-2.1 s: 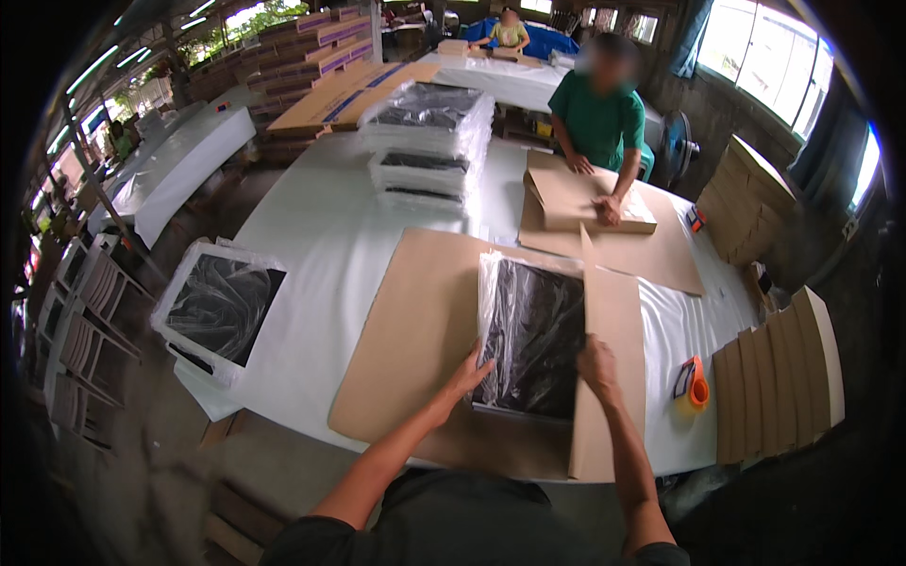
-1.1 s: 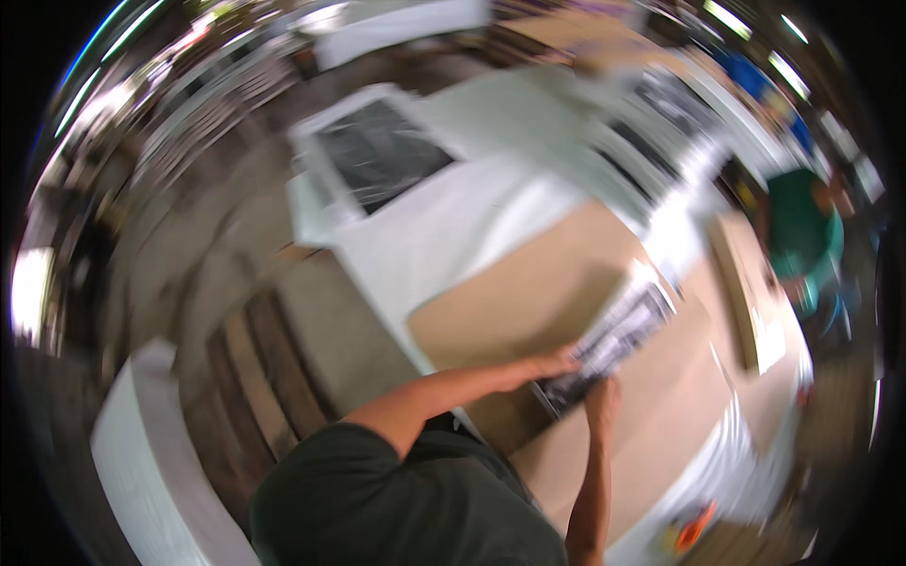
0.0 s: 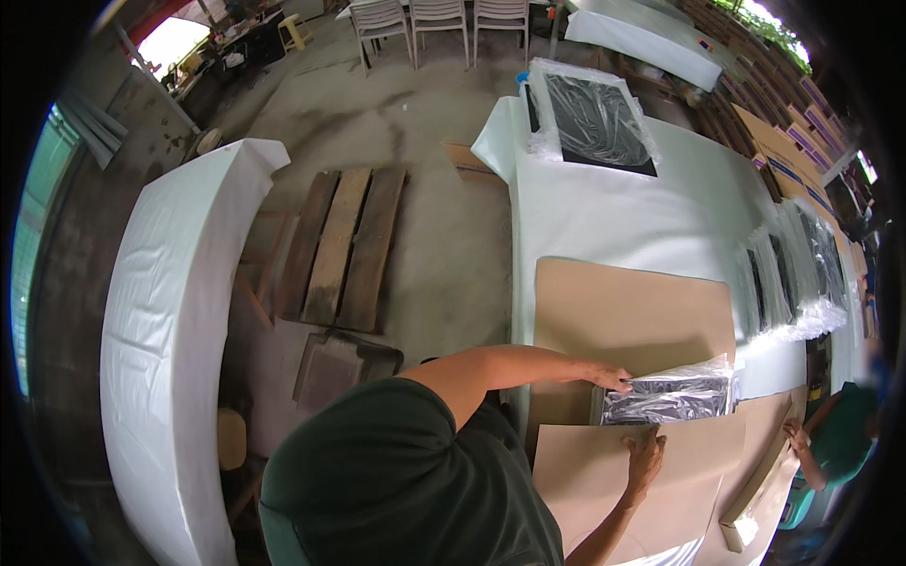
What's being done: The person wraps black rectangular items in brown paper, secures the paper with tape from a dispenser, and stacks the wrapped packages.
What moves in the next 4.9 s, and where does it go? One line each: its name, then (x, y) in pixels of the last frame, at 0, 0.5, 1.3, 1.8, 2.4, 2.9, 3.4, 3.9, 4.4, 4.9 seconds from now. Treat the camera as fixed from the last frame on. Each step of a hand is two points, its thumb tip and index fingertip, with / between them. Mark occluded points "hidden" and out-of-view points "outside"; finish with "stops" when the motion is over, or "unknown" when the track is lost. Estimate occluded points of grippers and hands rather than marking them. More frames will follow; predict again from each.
brown wrapping paper sheet: (640, 427) (646, 426) (631, 436) (650, 432) (641, 431) (615, 431) (593, 452) (624, 450) (637, 427) (638, 424)
plastic-wrapped stack of black boards: (668, 400) (673, 399) (666, 403) (669, 402) (665, 404) (662, 401) (634, 416) (665, 411) (668, 403) (668, 400)
left hand: (628, 390)/(635, 383) (637, 386)/(638, 383) (645, 390)/(641, 390) (639, 386)/(643, 381) (675, 386)/(678, 383) (680, 386)/(677, 386) (679, 389)/(677, 387) (648, 403)/(667, 376) (622, 403)/(643, 376) (628, 401)/(650, 376)
right hand: (626, 444)/(654, 427) (636, 442)/(658, 432) (620, 465)/(647, 456) (618, 465)/(638, 452) (678, 476)/(684, 488) (715, 406)/(725, 403) (728, 396)/(722, 410) (632, 488)/(658, 479) (608, 462)/(637, 451) (613, 458)/(636, 442)

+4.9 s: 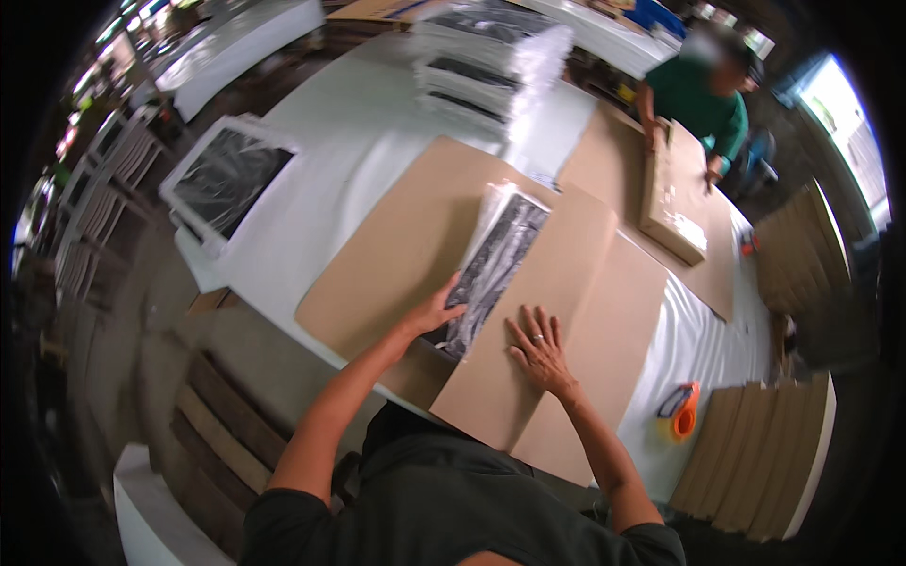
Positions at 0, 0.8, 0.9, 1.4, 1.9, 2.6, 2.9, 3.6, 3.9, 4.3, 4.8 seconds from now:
brown wrapping paper sheet: (493, 311) (504, 314) (505, 315) (501, 317) (406, 283) (406, 283) hidden hidden hidden hidden hidden
left hand: (466, 308)/(458, 271) (318, 300)/(320, 271) (317, 300)/(321, 268) (306, 318)/(302, 284) (316, 510)/(306, 504) (195, 422)/(195, 429) (195, 430)/(208, 441) (88, 387)/(91, 393) (94, 389)/(98, 394) (96, 401)/(102, 406) (75, 402)/(76, 401)

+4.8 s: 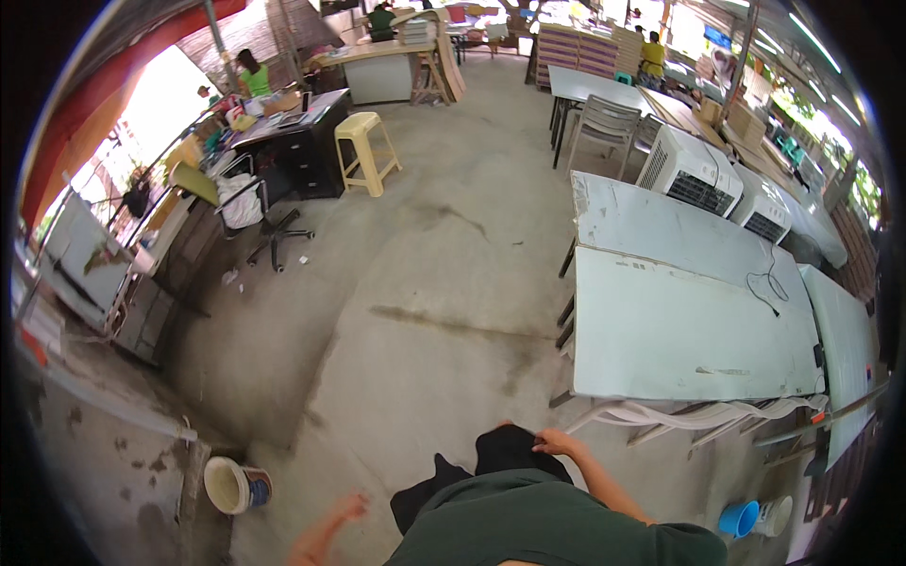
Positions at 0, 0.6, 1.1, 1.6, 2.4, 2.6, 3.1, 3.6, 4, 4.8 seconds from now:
left hand: (370, 506)/(369, 493) (413, 315)/(403, 315) (409, 208)/(399, 214) (462, 136)/(458, 140) (462, 94)/(457, 99) (482, 78)/(480, 83) (480, 86)/(477, 92) (485, 59)/(482, 63) (485, 60)/(483, 65) (465, 44)/(461, 47)
right hand: (532, 450)/(538, 445) (511, 238)/(515, 239) (532, 236)/(539, 241) (535, 191)/(539, 197) (531, 114)/(531, 117) (535, 106)/(536, 109) (535, 79)/(534, 80) (529, 72)/(529, 74) (531, 67)/(532, 69) (488, 50)/(488, 51)

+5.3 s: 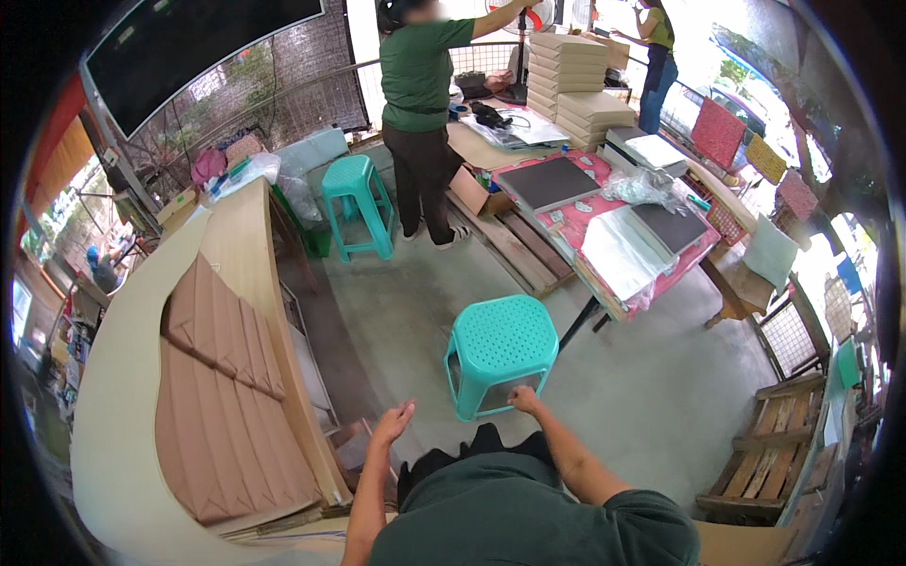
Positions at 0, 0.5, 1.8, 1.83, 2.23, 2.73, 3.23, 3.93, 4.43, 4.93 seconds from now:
teal plastic stool: (501, 354) (501, 349) (529, 344) (529, 344) (529, 344) (529, 344) (529, 344) (529, 344) hidden hidden
left hand: (416, 408)/(409, 398) (386, 346)/(384, 349) (388, 232)/(383, 230) (393, 224)/(387, 221) (425, 181)/(413, 180) (418, 170)/(412, 181) (405, 142)/(399, 150) (434, 171)/(428, 186) (452, 189)/(447, 182) (407, 151)/(404, 160)
right hand: (502, 403)/(506, 398) (492, 366)/(503, 354) (597, 229)/(598, 229) stops

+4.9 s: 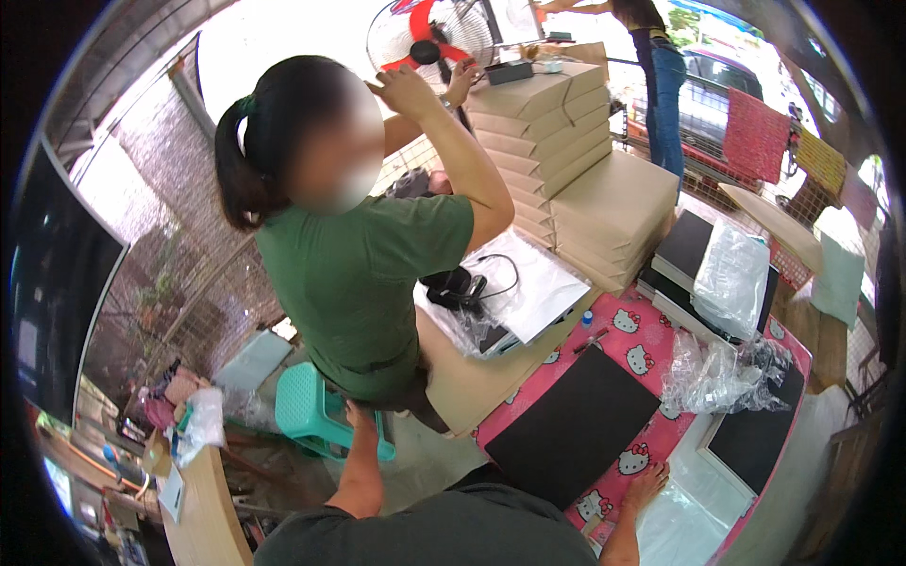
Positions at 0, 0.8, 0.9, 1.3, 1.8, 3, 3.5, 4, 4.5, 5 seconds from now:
left hand: (344, 396)/(349, 398) (446, 400)/(445, 409) (447, 405)/(442, 420) (464, 391)/(441, 387) stops

